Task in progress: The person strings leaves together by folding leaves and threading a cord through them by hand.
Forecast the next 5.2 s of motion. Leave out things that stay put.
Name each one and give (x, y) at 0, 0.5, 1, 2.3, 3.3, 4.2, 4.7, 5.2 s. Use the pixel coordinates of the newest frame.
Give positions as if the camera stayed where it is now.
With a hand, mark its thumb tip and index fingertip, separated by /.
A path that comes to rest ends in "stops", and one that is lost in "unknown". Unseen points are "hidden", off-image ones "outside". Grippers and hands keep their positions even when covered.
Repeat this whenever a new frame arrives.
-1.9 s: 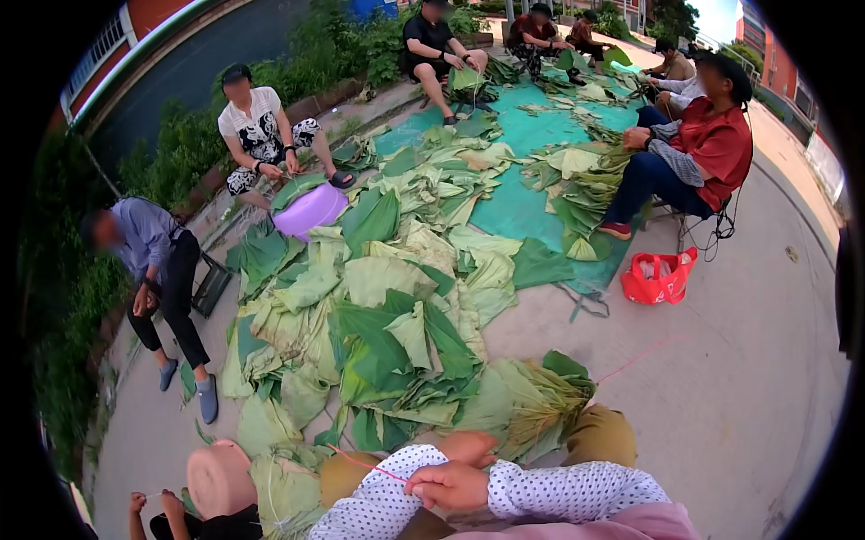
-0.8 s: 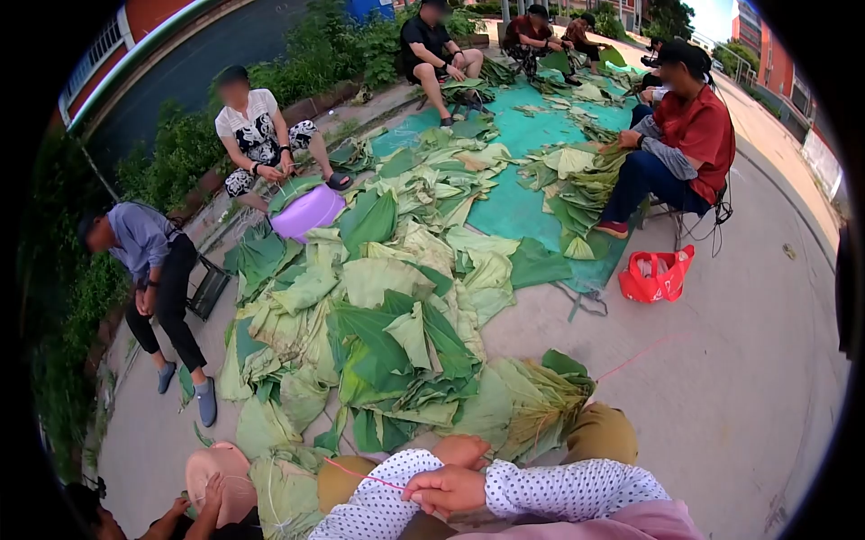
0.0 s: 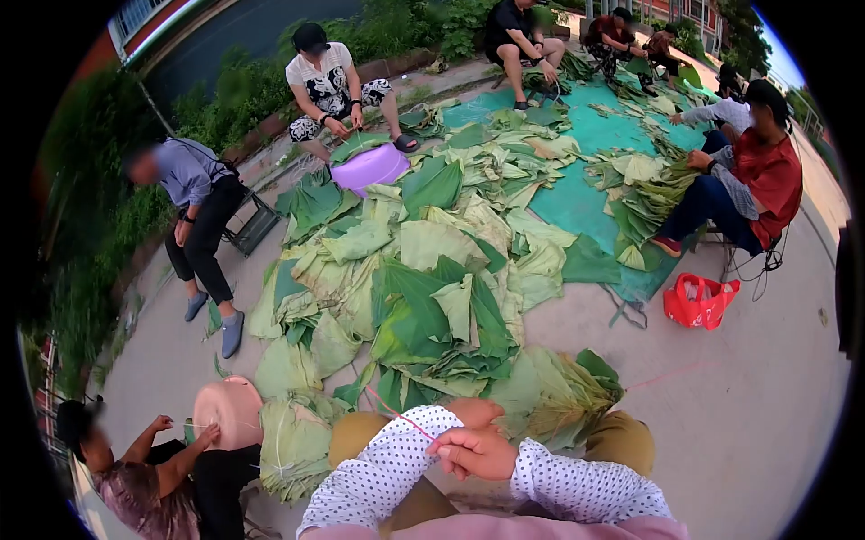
pink cord: (406, 420) (446, 374) (442, 379) (429, 396) (425, 400) (473, 384) (471, 372) (479, 357)
left hand: (494, 429)/(498, 413) (442, 264)/(439, 240) unknown
right hand: (442, 454)/(431, 458) (468, 416)/(457, 420) (466, 425)/(457, 426) (460, 437)/(449, 439) (457, 439)/(447, 441) (480, 415)/(469, 417) (487, 419)/(473, 419) (488, 392)/(476, 393)

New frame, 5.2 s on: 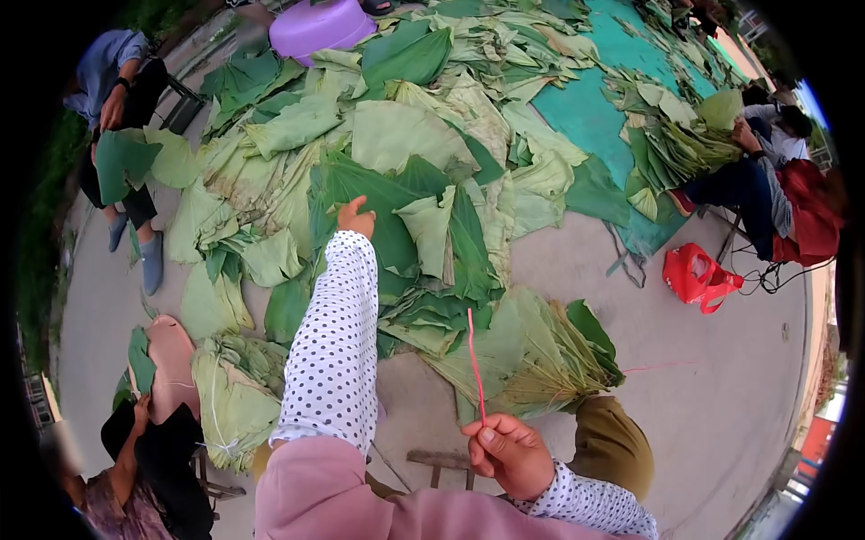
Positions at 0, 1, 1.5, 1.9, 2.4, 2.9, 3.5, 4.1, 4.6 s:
pink cord: (476, 367) (481, 468) (470, 454) (464, 448) (473, 449) (469, 445) (478, 423) (505, 428) (514, 423)
dark green folded leaf: (372, 209) (401, 425) (461, 364) (459, 366) (458, 347) (453, 342) (446, 327) (429, 335) (444, 360)
left hand: (370, 212)/(360, 195) (324, 362)/(336, 356) (434, 345)/(442, 319) (436, 363)/(443, 330) (459, 364)/(461, 331) (455, 371)/(461, 334) (451, 389)/(461, 352) (503, 436)/(515, 403) (514, 455)/(531, 428)
right hand: (487, 432)/(469, 431) (507, 510)/(484, 506) (501, 501)/(476, 497) (496, 496)/(471, 491) (499, 495)/(475, 492) (498, 492)/(474, 489) (502, 476)/(479, 476) (513, 461)/(492, 459) (547, 472)/(568, 432)

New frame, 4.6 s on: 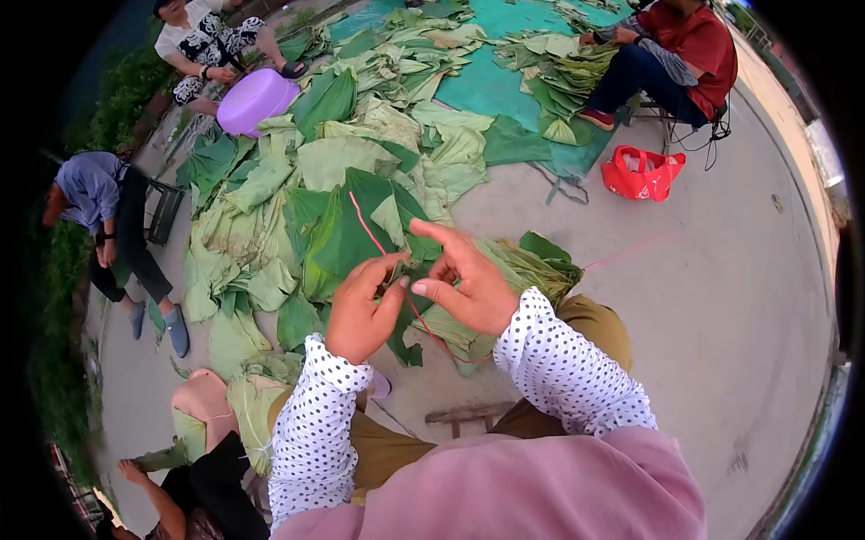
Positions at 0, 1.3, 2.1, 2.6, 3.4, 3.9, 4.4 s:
pink cord: (383, 251) (371, 271) (459, 198) (389, 241) (368, 270) (386, 274) (389, 255)
dark green folded leaf: (409, 304) (479, 312) stops
pale green folded leaf: (343, 315) (343, 315) (399, 308) (400, 299) (342, 263) (355, 274) (412, 318)
left hand: (399, 281)/(401, 256) (348, 263)/(353, 245) (423, 319)/(422, 322) (370, 292)/(363, 278) (297, 259)/(285, 232) (331, 270)/(316, 236) (430, 315)/(429, 278)
right hand: (426, 285)/(420, 244) (431, 305)/(415, 298) (477, 242)/(460, 244) (462, 286)/(447, 287) (446, 309)/(433, 311) (445, 307)/(433, 311) (450, 301)/(446, 275)

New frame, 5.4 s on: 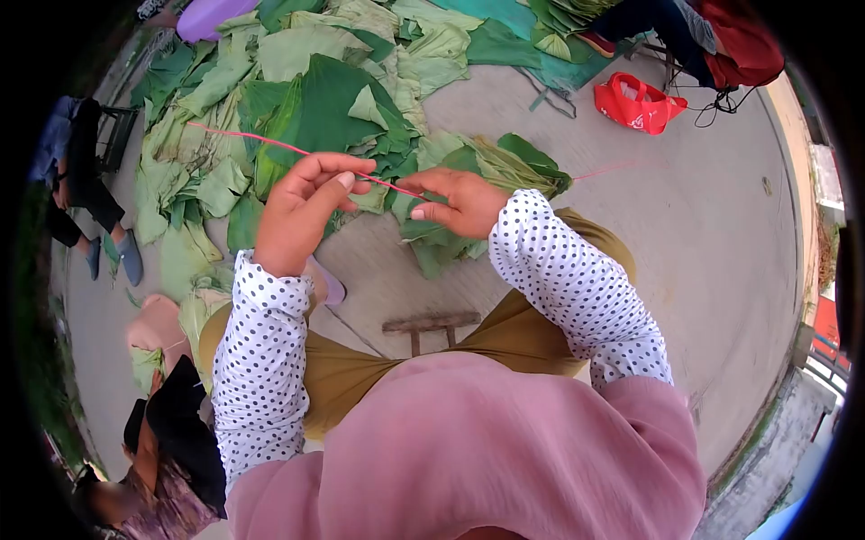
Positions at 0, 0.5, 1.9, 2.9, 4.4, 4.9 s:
pink cord: (304, 153) (310, 108) (321, 83) (320, 93) (299, 145) (311, 136)
pale green folded leaf: (439, 223) (449, 207) stops
stack of green leaves: (331, 119) (331, 119) (270, 118) (129, 73) stops
yellowish green folded leaf: hidden hidden hidden (260, 175) (267, 132) (256, 151)
left hand: (341, 179)/(360, 168) (294, 175)/(294, 180) (215, 163)/(193, 162) (299, 191)/(291, 178) (173, 129)/(168, 126) (220, 108)/(212, 103)
right hand: (419, 208)/(411, 197) (419, 174)/(408, 168) (428, 152)/(416, 155) (417, 154)/(406, 154) (409, 185)/(399, 185) (406, 185)/(395, 183)

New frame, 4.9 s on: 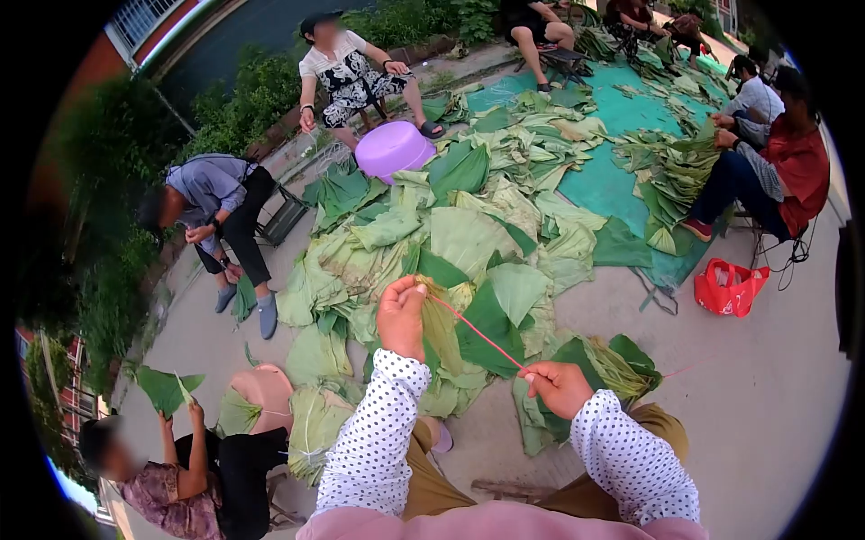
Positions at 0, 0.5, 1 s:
pink cord: (476, 328) (476, 301) (466, 311)
yellowish green folded leaf: (439, 328) (520, 372) (525, 382)
left hand: (421, 288)/(414, 280) (532, 365)/(532, 346) (519, 349)/(520, 351)
right hand: (531, 378)/(523, 375) (538, 366)/(536, 368) (539, 367)/(544, 345)

